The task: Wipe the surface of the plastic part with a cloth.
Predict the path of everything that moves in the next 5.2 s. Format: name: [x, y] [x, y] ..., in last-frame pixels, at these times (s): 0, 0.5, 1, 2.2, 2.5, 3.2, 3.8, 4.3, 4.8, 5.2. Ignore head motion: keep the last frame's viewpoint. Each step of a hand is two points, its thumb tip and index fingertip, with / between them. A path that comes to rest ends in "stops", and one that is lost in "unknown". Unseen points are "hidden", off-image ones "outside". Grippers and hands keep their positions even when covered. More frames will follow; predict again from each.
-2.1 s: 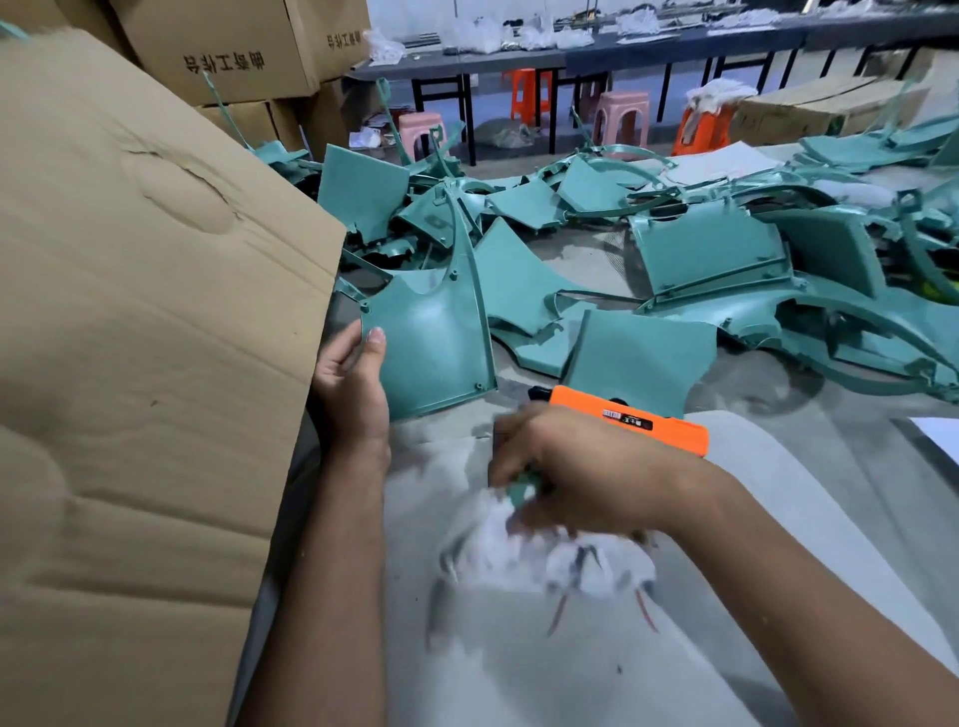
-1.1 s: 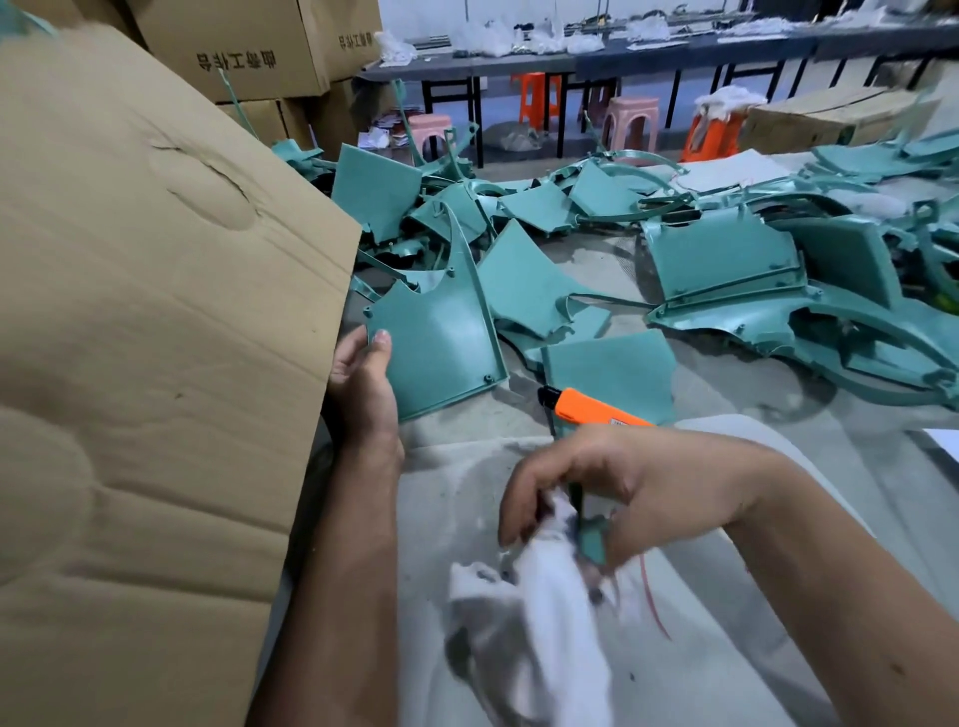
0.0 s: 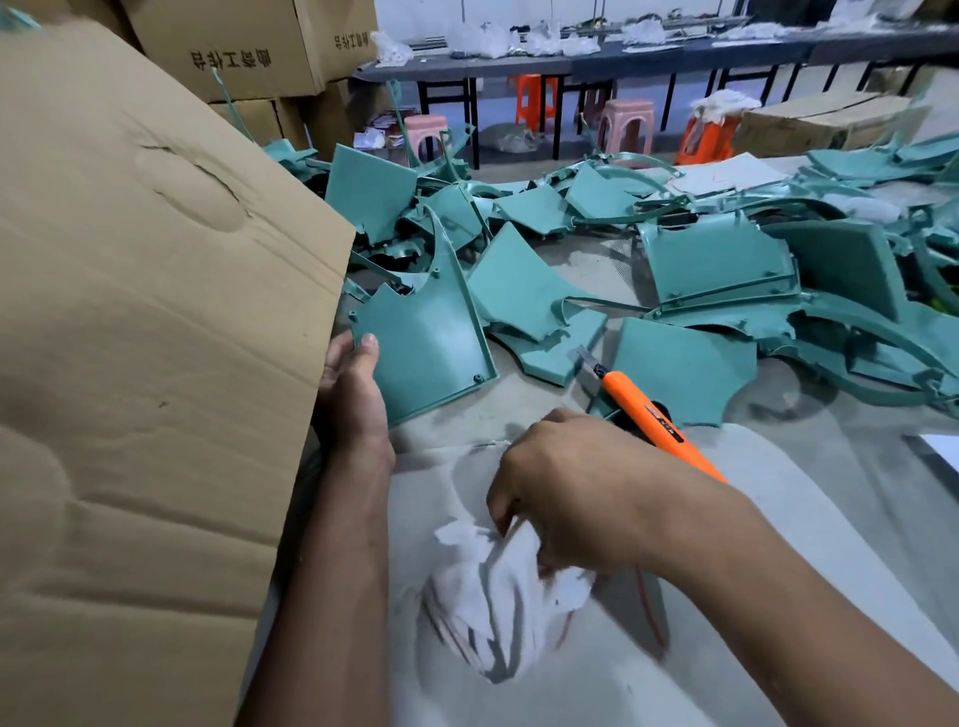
white cloth: [502, 592] [673, 276] [608, 328] [740, 284] [626, 307] [646, 319] [597, 296] [563, 341] [670, 290] [673, 291]
teal plastic part with curved arm: [427, 337] [447, 324] [519, 313] [526, 344] [516, 295] [498, 336] [503, 355] [484, 325] [539, 341] [468, 325]
left hand: [368, 338]/[371, 326] [393, 327]/[404, 328] [473, 313]/[475, 310] [481, 365]/[497, 330] [518, 331]/[514, 297] [511, 379]/[526, 344] [501, 353]/[530, 345] [514, 356]/[504, 338] [514, 352]/[496, 394] [456, 337]/[460, 331]
right hand: [531, 548]/[489, 513] [672, 264]/[693, 228] [575, 337]/[592, 362] [728, 260]/[732, 270] [610, 286]/[595, 303] [661, 281]/[659, 268] [565, 265]/[556, 284] [588, 283]/[582, 285] [651, 329]/[657, 317] [744, 249]/[728, 259]

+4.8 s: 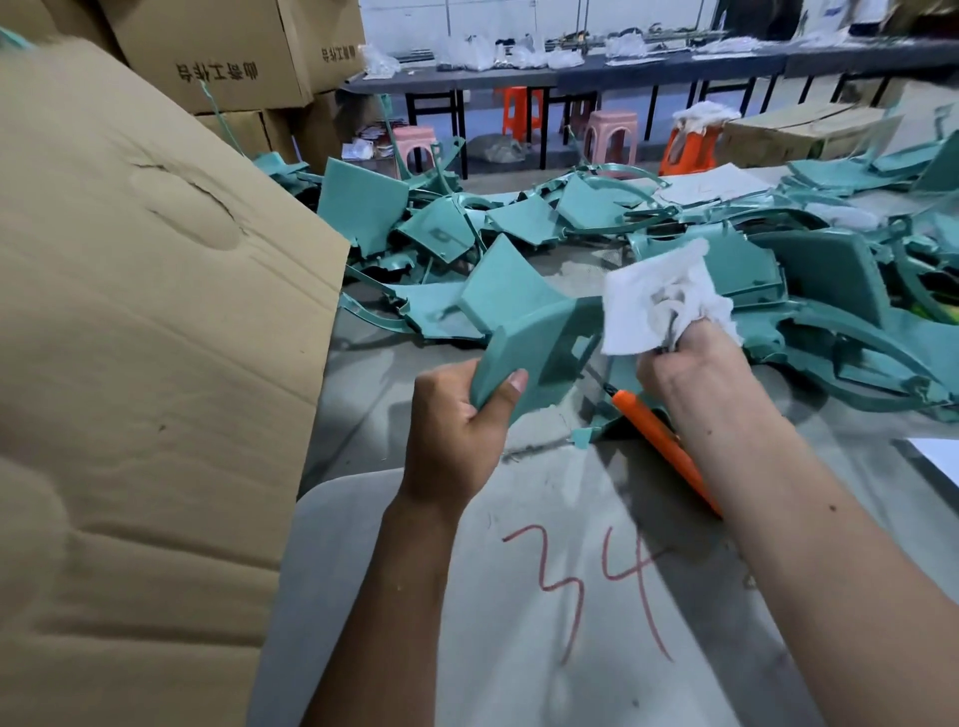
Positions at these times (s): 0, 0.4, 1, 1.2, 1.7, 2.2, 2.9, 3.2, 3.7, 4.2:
white cloth: [662, 300] [665, 300] [569, 316] [567, 311] [574, 309] [592, 319] [642, 267] [570, 314] [598, 323] [645, 298]
teal plastic part with curved arm: [536, 352] [465, 338] [492, 345] [487, 356] [479, 343] [471, 335] [521, 357] [505, 370] [492, 344] [542, 342]
left hand: [512, 364]/[494, 406] [453, 349]/[457, 344] [499, 357]/[506, 345] [479, 354]/[482, 339] [468, 347]/[471, 335] [440, 340]/[459, 333] [465, 322]/[474, 314] [465, 331]/[462, 321] [430, 328]/[427, 320] [468, 322]/[477, 323]
right hand: [645, 338]/[650, 327] [733, 259]/[718, 269] [537, 311]/[542, 342] [555, 289]/[581, 341] [533, 315]/[538, 333] [607, 271]/[582, 312] [614, 279]/[607, 283] [515, 347]/[513, 345] [613, 282]/[566, 319] [649, 265]/[629, 267]

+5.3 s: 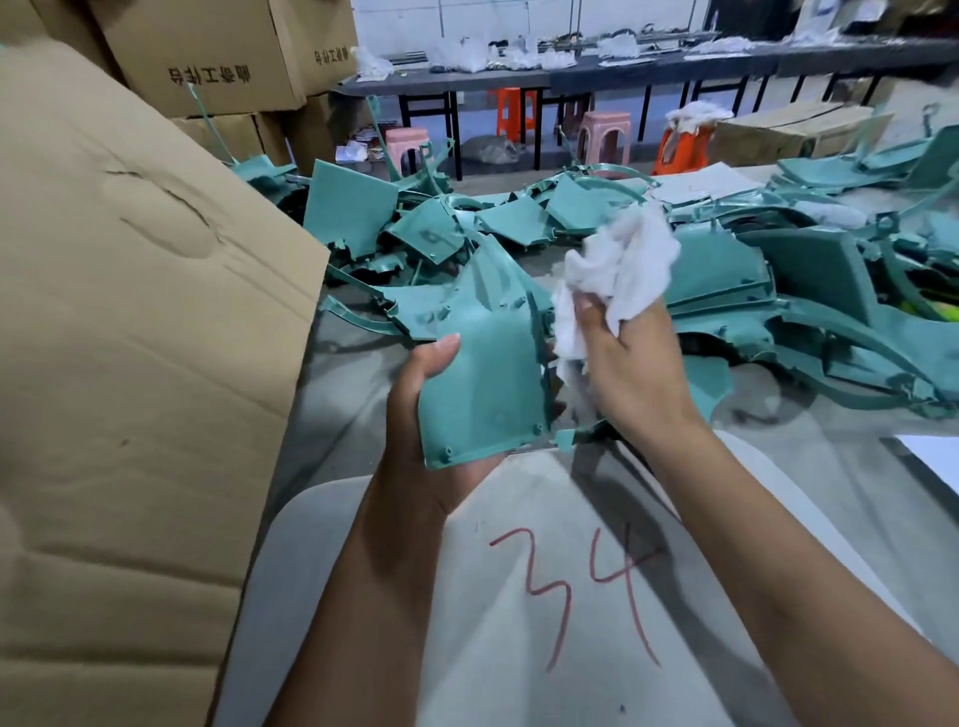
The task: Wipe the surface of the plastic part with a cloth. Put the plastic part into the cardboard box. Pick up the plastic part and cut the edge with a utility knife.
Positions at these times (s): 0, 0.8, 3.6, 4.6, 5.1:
white cloth: [614, 277] [511, 525] [557, 595] stops
teal plastic part with curved arm: [482, 375] [412, 361] hidden hidden hidden
orange utility knife: [625, 423] [625, 423] hidden [676, 409] [680, 375]
teal plastic part with curved arm: [704, 382] [704, 382] [704, 382] [636, 367] [575, 304]
left hand: [470, 346]/[513, 321] [379, 327]/[442, 317] outside [620, 419]/[624, 391] [493, 216]/[487, 259]
right hand: [585, 294]/[573, 279] [520, 518]/[504, 500] [509, 327]/[493, 341] [697, 349]/[679, 371] [714, 323]/[690, 326]

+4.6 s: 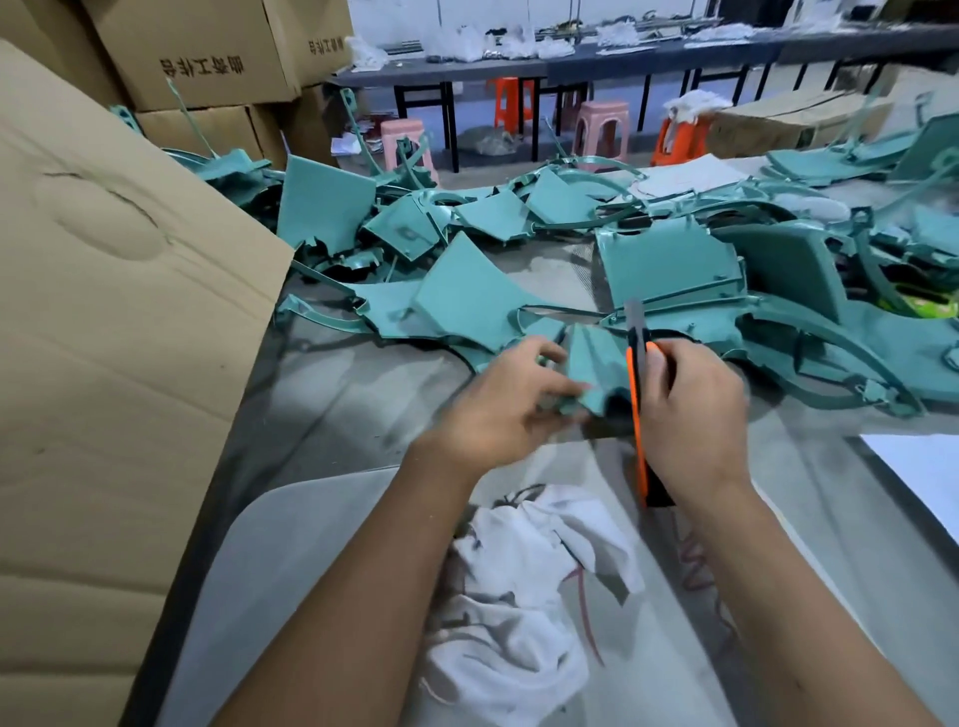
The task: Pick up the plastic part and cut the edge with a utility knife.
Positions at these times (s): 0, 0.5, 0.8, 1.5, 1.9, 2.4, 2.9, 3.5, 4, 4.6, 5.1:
orange utility knife: [641, 408] [640, 375] [610, 393] [569, 404] [586, 402] [589, 403] [608, 400] [590, 375] [579, 401] [573, 405] [571, 404]
teal plastic part with curved arm: [592, 367] [505, 306] [495, 351] [471, 356] [481, 359] [481, 357] [495, 359] [487, 375] [467, 393] [473, 388] [473, 388]
left hand: [584, 418]/[590, 390] [448, 215]/[446, 258] [449, 272]/[455, 317] [478, 385]/[477, 364] [480, 386]/[482, 370] [483, 384]/[483, 369] [498, 393]/[506, 372] [440, 390]/[477, 357] [449, 423]/[476, 378] [447, 412]/[463, 371] [450, 417]/[462, 375]
right hand: [661, 348]/[645, 369] [673, 323]/[650, 325] [563, 378]/[581, 341] [560, 362]/[548, 390] [574, 359]/[579, 370] [577, 361]/[597, 383] [604, 355]/[615, 374] [587, 374]/[588, 356] [564, 399]/[569, 387] [565, 405]/[561, 389] [564, 400]/[558, 381]

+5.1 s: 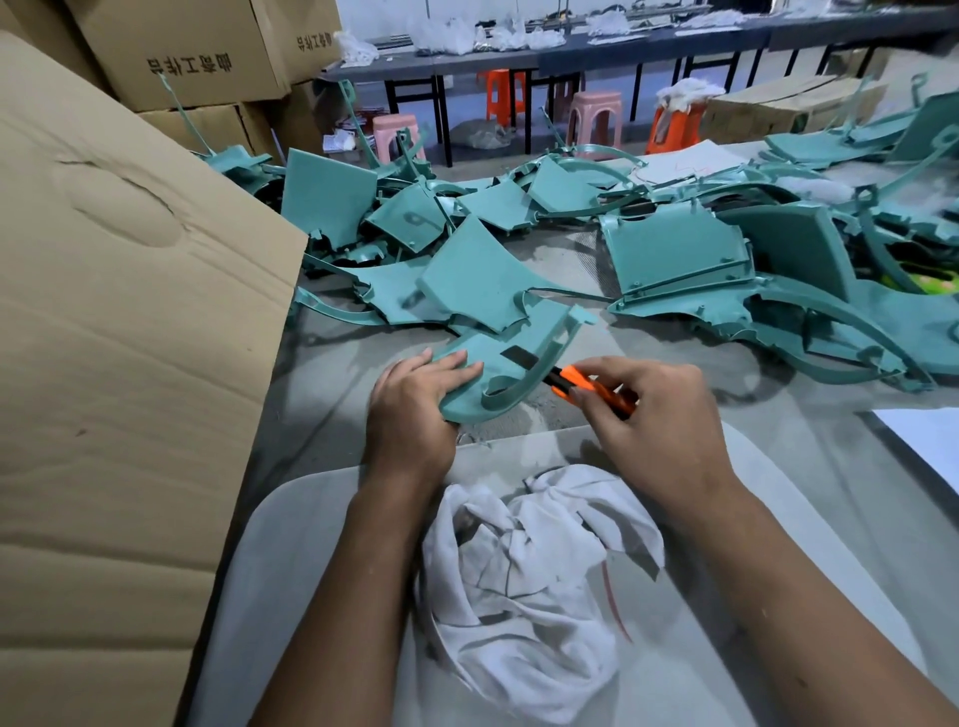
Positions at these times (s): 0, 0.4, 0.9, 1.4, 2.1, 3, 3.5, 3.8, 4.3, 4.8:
orange utility knife: [584, 388] [581, 385] [609, 369] [589, 381] [616, 382] [604, 392] [584, 405] [571, 398] [570, 408] [582, 416]
teal plastic part with curved arm: [487, 375] [478, 368] [505, 369] [512, 382] [504, 372] [500, 377] [487, 391] [481, 389] stops
left hand: [463, 405]/[474, 363] [438, 406]/[472, 355] [488, 407]/[495, 349] [477, 412]/[501, 363] [456, 402]/[480, 346] [438, 412]/[477, 358] [428, 398]/[473, 365] [432, 390]/[472, 366] stops
right hand: [579, 384]/[573, 365] [574, 379]/[573, 357] [604, 369]/[603, 346] [599, 394]/[582, 367] [613, 383]/[613, 367] [593, 402]/[572, 382] [587, 409]/[566, 396] [578, 398]/[555, 384] [572, 412]/[549, 397] [585, 418]/[553, 403]

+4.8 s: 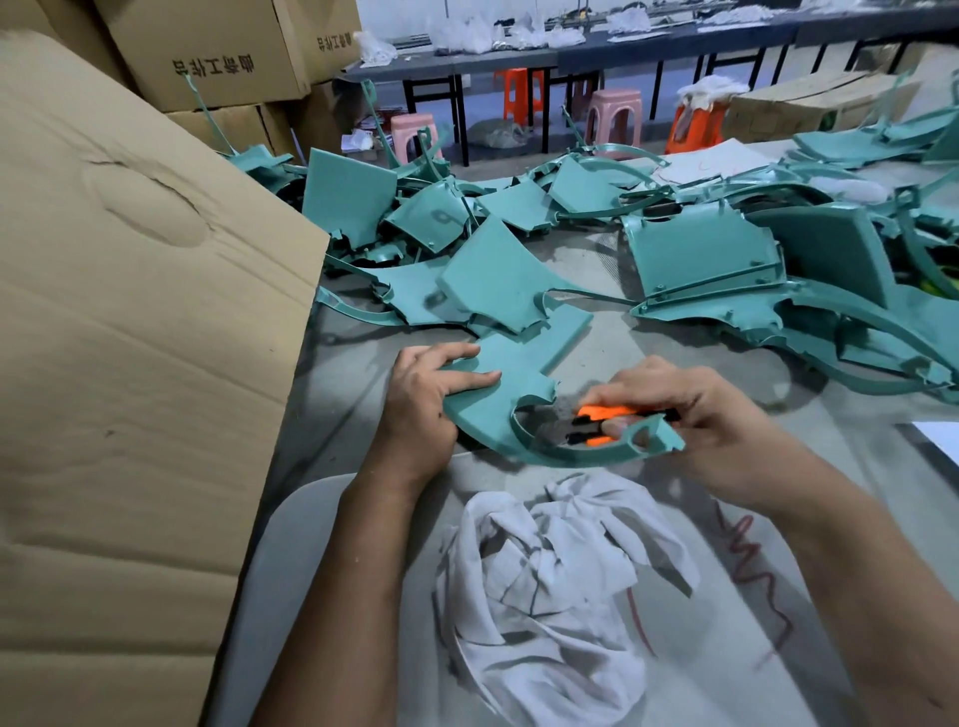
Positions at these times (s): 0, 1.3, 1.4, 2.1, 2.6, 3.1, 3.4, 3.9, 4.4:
orange utility knife: [607, 423] [645, 345] [650, 336] [629, 353] [603, 363] [696, 344] [614, 381] [630, 365] [655, 345]
teal plastic part with curved arm: [494, 393] [496, 359] [476, 359] [436, 314] [489, 410] [508, 432] [514, 455] [529, 468] [533, 374]
left hand: [456, 395]/[489, 369] [471, 364]/[478, 353] [457, 365]/[469, 352] [446, 353]/[438, 301] [473, 354]/[503, 375] [509, 372]/[530, 413] [503, 370]/[503, 399] [509, 381]/[530, 370] [508, 377]/[517, 337]
right hand: [609, 425]/[577, 409] [645, 342]/[642, 306] [654, 339]/[643, 313] [632, 357]/[624, 359] [604, 364]/[596, 365] [699, 343]/[706, 354] [612, 382]/[600, 368] [600, 375]/[605, 365] [626, 356]/[647, 322]

